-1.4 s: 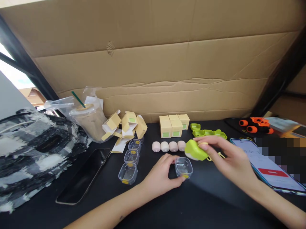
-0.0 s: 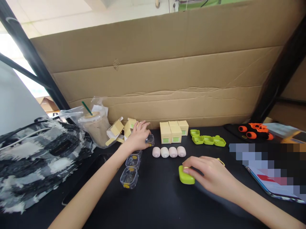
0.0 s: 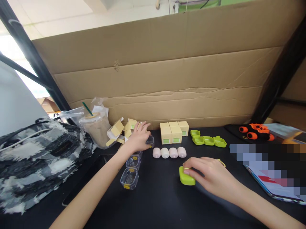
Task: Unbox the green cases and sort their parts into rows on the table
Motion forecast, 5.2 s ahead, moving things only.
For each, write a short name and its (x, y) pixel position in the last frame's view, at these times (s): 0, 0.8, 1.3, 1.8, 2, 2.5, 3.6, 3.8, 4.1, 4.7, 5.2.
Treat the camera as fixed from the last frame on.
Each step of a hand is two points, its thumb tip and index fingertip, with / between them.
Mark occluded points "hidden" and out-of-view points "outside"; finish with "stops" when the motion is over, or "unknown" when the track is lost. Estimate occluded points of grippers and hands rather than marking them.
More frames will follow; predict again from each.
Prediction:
green case cover: (187, 176) (185, 167) (183, 167) (179, 173) (179, 172) (176, 174) (178, 177) (179, 177) (177, 178) (180, 182) (184, 173)
white earbud case: hidden (182, 174) (177, 167) (174, 178) (175, 175) (173, 179) hidden hidden hidden (173, 184) (169, 177)
left hand: (148, 147)/(150, 138) (178, 170)/(181, 171) (179, 174)/(178, 160) (184, 181)/(183, 169) (185, 179)/(185, 167) (186, 179)/(180, 173) (188, 182)/(177, 175) (189, 183)/(177, 176) (185, 188)/(179, 168) (182, 193)/(176, 173) (172, 178)/(172, 170)
right hand: (187, 169)/(186, 172) (189, 160)/(186, 163) (182, 176)/(179, 160) (186, 187)/(177, 167) (184, 183)/(176, 166) (186, 185)/(174, 171) (191, 187)/(177, 178) (190, 186)/(176, 179) (190, 187)/(174, 179) (183, 196)/(173, 178) (186, 184)/(180, 167)

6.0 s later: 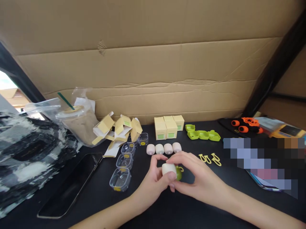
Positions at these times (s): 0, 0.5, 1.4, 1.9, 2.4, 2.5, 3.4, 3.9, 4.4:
green case cover: (178, 173) (177, 175) (172, 167) (171, 169) (169, 172) (169, 173) (179, 185) (227, 136) (265, 131)
white earbud case: (169, 170) (186, 146) stops
yellow clip: (182, 169) (182, 172) (179, 166) (177, 167) (175, 169) (176, 170) (182, 167) (186, 165) (203, 159)
left hand: (171, 166)/(167, 163) (179, 189)/(183, 170) (173, 179)/(169, 160) (172, 169)/(174, 169) (176, 174)/(172, 171) (177, 176)/(173, 173) (176, 180)/(172, 178) (185, 162)/(184, 160) (201, 155)/(201, 158)
right hand: (173, 180)/(168, 166) (189, 148)/(184, 142) (183, 157)/(178, 148) (178, 166)/(177, 166) (174, 170)/(177, 172) (175, 171)/(178, 174) (183, 191)/(170, 178) (224, 135)/(215, 127) (250, 130)/(246, 117)

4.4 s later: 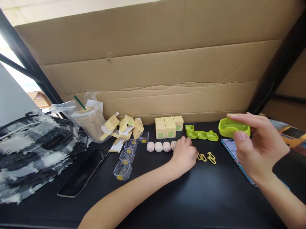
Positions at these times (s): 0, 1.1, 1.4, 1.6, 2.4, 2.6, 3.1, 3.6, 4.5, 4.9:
green case cover: (234, 128) (198, 128) (200, 129) (202, 129) (198, 128) stops
small tan box with green label: (161, 128) (161, 128) (161, 128) (161, 128) (161, 128) (161, 128) (160, 129) (174, 156) (166, 159) (170, 163)
left hand: (197, 153)/(197, 156) (185, 192)/(186, 191) (186, 195)/(188, 190) (186, 195)/(187, 192) (185, 193)/(187, 191) (184, 194)/(187, 191) (186, 195)/(192, 183) (176, 170)/(170, 144) (161, 165)/(168, 148) (164, 167)/(171, 154)
right hand: (233, 129)/(229, 118) (198, 128)/(199, 126) (200, 126)/(201, 124) (199, 125)/(200, 123) (195, 125)/(195, 123) (185, 123)/(184, 119) (156, 133)/(155, 127) (177, 164)/(176, 143) (181, 180)/(177, 174) (180, 169)/(174, 158)

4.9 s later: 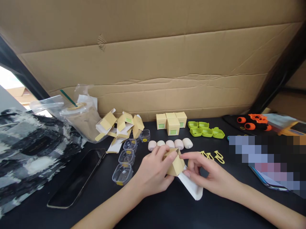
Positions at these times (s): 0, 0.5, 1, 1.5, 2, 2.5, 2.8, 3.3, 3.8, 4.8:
small tan box with green label: (175, 164) (178, 165) (178, 167) (162, 144) (166, 148) (181, 177) (171, 166) (169, 162) (172, 165) (173, 169)
green cover with white earbud case: hidden (179, 162) (180, 162) (194, 151) (195, 149) (195, 148) (193, 147) (191, 154) (190, 152) (188, 157)
left hand: (169, 169)/(177, 155) (172, 168)/(179, 162) (174, 169)/(182, 160) (165, 152)/(153, 138) (168, 159)/(156, 139) (185, 185)/(185, 156) (174, 162)/(178, 160) (173, 161)/(174, 151) (176, 166)/(179, 154) (177, 167)/(180, 160)
right hand: (187, 171)/(180, 160) (187, 169)/(183, 161) (189, 162)/(186, 163) (200, 143)/(198, 145) (200, 141)/(198, 144) (200, 139)/(199, 144) (196, 138)/(196, 143) (196, 144)/(196, 148) (192, 144)/(192, 147) (189, 152)/(188, 153)

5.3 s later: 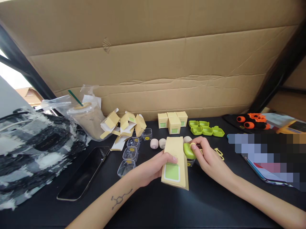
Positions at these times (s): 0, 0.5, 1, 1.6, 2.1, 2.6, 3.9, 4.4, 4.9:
small tan box with green label: (175, 163) (176, 162) (171, 148) (173, 151) (171, 146) (182, 149) (139, 121) (85, 166) (84, 162)
left hand: (178, 160)/(183, 155) (178, 159)/(181, 154) (177, 149)/(166, 137) (182, 157)/(171, 139) (170, 142)/(165, 139) (177, 149)/(173, 142) (128, 120)/(123, 115) (76, 161)/(80, 161) (133, 175)/(134, 156)
right hand: (193, 145)/(193, 147) (188, 150)/(188, 153) (185, 164)/(187, 143) (191, 165)/(193, 151) (195, 168)/(194, 166) (197, 162)/(192, 155) (203, 169)/(196, 171) (204, 164)/(197, 161) (190, 155)/(186, 150)

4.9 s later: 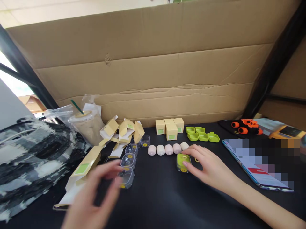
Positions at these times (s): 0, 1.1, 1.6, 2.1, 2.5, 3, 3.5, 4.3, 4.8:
green cover with white earbud case: (183, 160) (188, 163) (189, 160) (188, 163) (187, 163) (184, 167) (183, 165) (173, 172) (173, 174)
clear plastic cup with yellow sticker: (183, 168) (144, 141) (143, 144) (143, 149) (143, 149) (143, 151) (142, 148) stops
left hand: (130, 182)/(131, 163) (146, 148)/(150, 137) (143, 152)/(146, 141) (141, 153)/(148, 138) (142, 153)/(146, 143) (142, 153)/(146, 145) (163, 150)/(166, 150) (180, 178)/(172, 166) (183, 184)/(177, 167)
right hand: (186, 161)/(183, 156) (193, 154)/(190, 156) (193, 152)/(189, 154) (192, 153)/(188, 156) (190, 153)/(187, 156) (188, 157)/(185, 161) (189, 157)/(186, 161) (180, 183)/(173, 166) (184, 188)/(174, 172)

